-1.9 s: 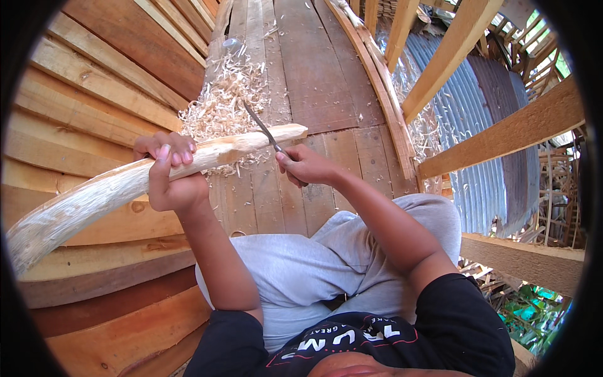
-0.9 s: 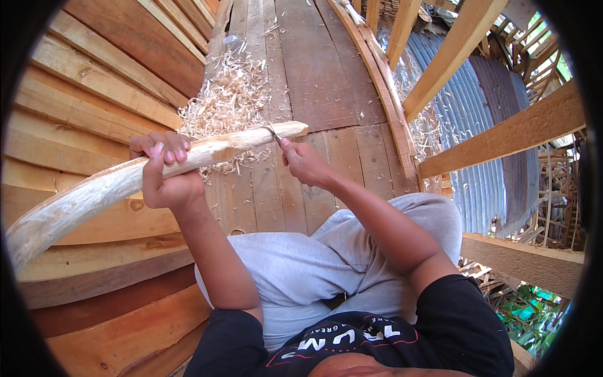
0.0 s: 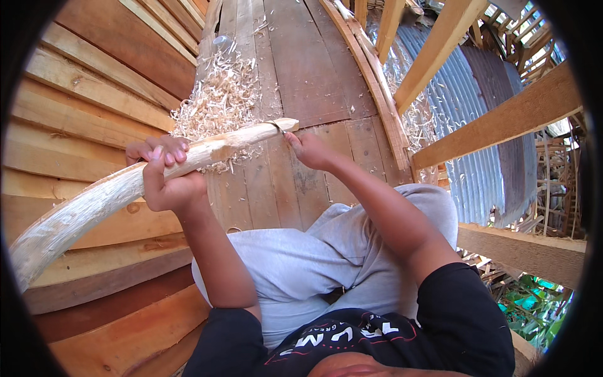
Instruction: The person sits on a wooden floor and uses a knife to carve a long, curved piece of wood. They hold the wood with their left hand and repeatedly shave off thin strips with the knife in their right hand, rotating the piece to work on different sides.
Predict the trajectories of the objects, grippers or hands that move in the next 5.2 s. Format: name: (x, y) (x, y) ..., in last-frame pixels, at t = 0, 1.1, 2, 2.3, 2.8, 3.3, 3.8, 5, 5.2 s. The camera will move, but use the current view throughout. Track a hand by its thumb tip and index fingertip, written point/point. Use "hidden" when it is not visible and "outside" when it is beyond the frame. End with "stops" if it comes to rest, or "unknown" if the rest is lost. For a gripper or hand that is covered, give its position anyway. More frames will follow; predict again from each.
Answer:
long curved pale wooden stick: (139, 179) (143, 184) (142, 186) (140, 189) (144, 181) (146, 184) (155, 186) (134, 186) (135, 179)
carving knife: (283, 133) (266, 132) (277, 132) (248, 141) (278, 129) (257, 126) (268, 127) (247, 138) (295, 126)
left hand: (157, 153)/(149, 157) (168, 152)/(158, 155) (167, 165)/(157, 164) (167, 167)/(157, 167) (170, 164)/(158, 161) (171, 166)/(160, 163) (179, 166)/(167, 165) (149, 161)/(146, 165) (152, 156)/(148, 160)
right hand: (286, 134)/(296, 152) (282, 133)/(298, 151) (277, 136)/(295, 154) (270, 136)/(289, 155) (287, 134)/(300, 149) (267, 135)/(284, 158) (282, 129)/(296, 147) (266, 143)/(283, 158) (297, 129)/(307, 146)

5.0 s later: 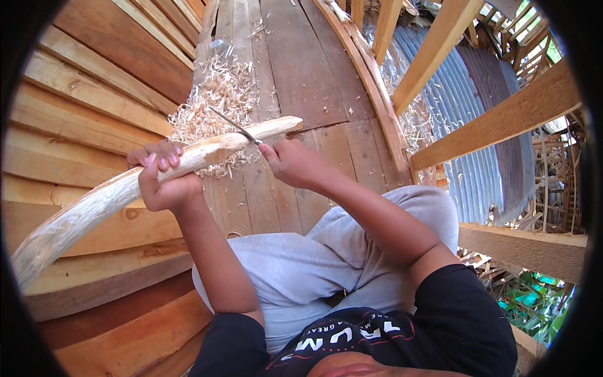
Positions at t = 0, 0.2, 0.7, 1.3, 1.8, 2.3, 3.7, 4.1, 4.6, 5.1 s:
carving knife: (251, 138) (299, 126) (288, 127) (253, 137) (265, 132) (290, 127) (304, 127) (295, 126) (299, 128) (271, 130)
left hand: (150, 160)/(147, 163) (153, 154)/(149, 158) (154, 153)/(149, 156) (153, 156)/(146, 160) (157, 153)/(149, 158) (153, 153)/(148, 155) (163, 162)/(154, 161) (162, 162)/(154, 161) (159, 164)/(151, 163) (154, 159)/(148, 160)
right hand: (270, 143)/(286, 159) (301, 130)/(311, 147) (292, 133)/(306, 150) (268, 141)/(287, 159) (286, 134)/(300, 151) (292, 131)/(303, 149) (307, 130)/(317, 143) (298, 129)/(307, 145) (302, 131)/(316, 150) (280, 136)/(296, 152)

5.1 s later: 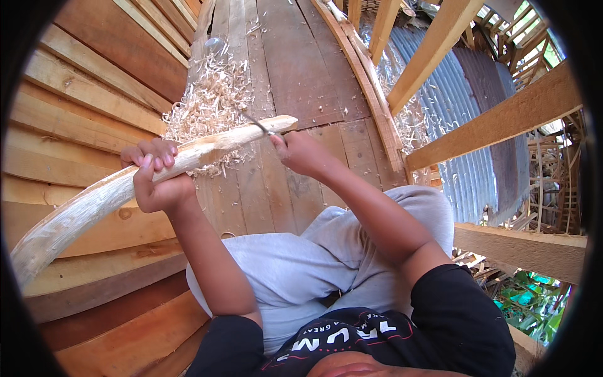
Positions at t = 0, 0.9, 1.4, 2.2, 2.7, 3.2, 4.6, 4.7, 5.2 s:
long curved pale wooden stick: (128, 184) (125, 183) (131, 183) (139, 167) (143, 138) (152, 172) (167, 188) (175, 183) (152, 177)
carving knife: (266, 130) (304, 130) (321, 105) (276, 128) (279, 119) (279, 121) (256, 127) stops
left hand: (147, 161)/(141, 162) (146, 158)/(140, 165) (149, 158)/(141, 161) (159, 131)/(151, 140) (163, 117)/(143, 97) (170, 167)/(123, 113) (199, 195)/(191, 182) (208, 187)/(198, 176) (175, 172)/(170, 168)
right hand: (274, 136)/(290, 152) (307, 140)/(316, 148) (320, 119)/(328, 122) (283, 145)/(287, 152) (281, 132)/(286, 148) (280, 133)/(286, 147) (278, 123)/(285, 149) (282, 122)/(290, 146) (280, 118)/(289, 141)

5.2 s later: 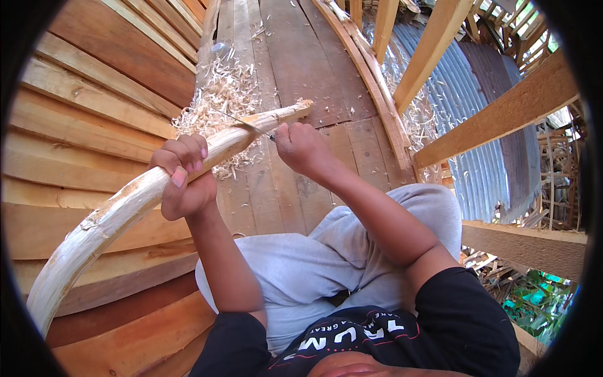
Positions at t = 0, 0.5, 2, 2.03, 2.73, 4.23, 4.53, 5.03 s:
long curved pale wooden stick: (158, 183) (196, 168) (160, 194) (161, 194) (179, 169) (200, 164) (206, 167) (199, 159)
carving knife: (260, 132) (310, 92) (304, 87) (303, 87) (270, 104) (311, 80) (288, 92) (275, 105)
left hand: (179, 177)/(175, 174) (232, 160)/(225, 154) (92, 260)/(106, 255) (92, 261)/(107, 257) (142, 215)/(148, 212) (179, 208)/(178, 206) (188, 222)/(183, 217) (179, 203)/(172, 198)
right hand: (281, 122)/(291, 144) (300, 95)/(304, 126) (307, 91)/(306, 116) (305, 92)/(305, 117) (281, 120)/(290, 133) (335, 82)/(334, 105) (307, 92)/(308, 111) (301, 98)/(306, 121)

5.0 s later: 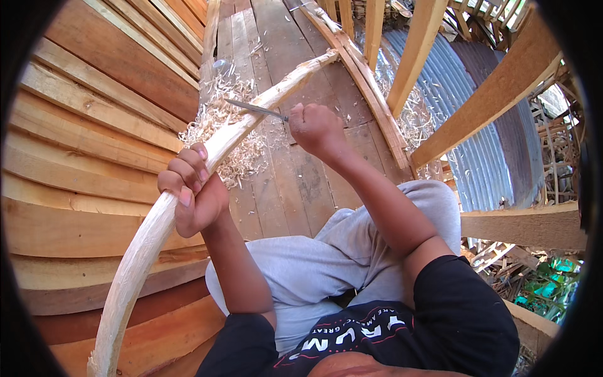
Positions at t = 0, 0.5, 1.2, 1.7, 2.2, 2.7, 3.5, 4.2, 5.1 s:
long curved pale wooden stick: (207, 158) (196, 170) (188, 168) (190, 168) (189, 171) (190, 168) (188, 169) (192, 169) (187, 173)
carving knife: (275, 114) (268, 103) (277, 109) (277, 101) (263, 113) (276, 98) (282, 97) (292, 92) (255, 116)
left hand: (189, 196)/(183, 194) (173, 215)/(168, 212) (160, 209)/(160, 206) (161, 207)/(162, 204) (163, 212)/(162, 209) (163, 208)/(163, 206) (159, 207)/(159, 206) (164, 208)/(163, 207) (164, 218)/(159, 213)
right hand: (298, 106)/(304, 128) (287, 106)/(304, 127) (286, 125)/(291, 135) (286, 111)/(296, 128) (279, 120)/(298, 138) (288, 104)/(304, 125) (290, 105)/(301, 124) (300, 99)/(311, 116) (275, 120)/(289, 133)

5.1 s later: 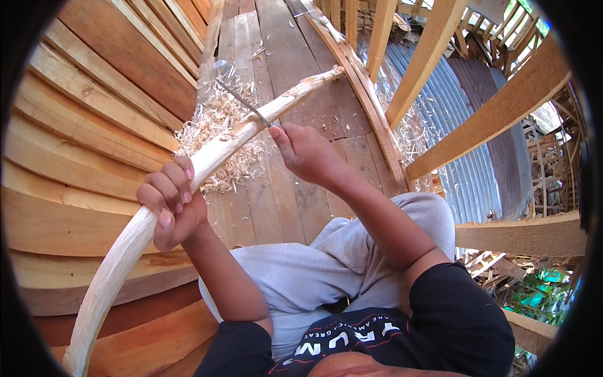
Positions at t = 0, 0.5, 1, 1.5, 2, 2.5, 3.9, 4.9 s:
carving knife: (262, 118) (305, 95) (268, 114) (311, 95) (296, 100) (278, 112) (261, 123) (300, 102)
right hand: (283, 124)/(294, 138) (314, 105)/(323, 119) (286, 124)/(296, 134) (314, 109)/(322, 119) (300, 115)/(308, 123) (292, 119)/(296, 132) (276, 132)/(288, 144) (310, 114)/(322, 130)

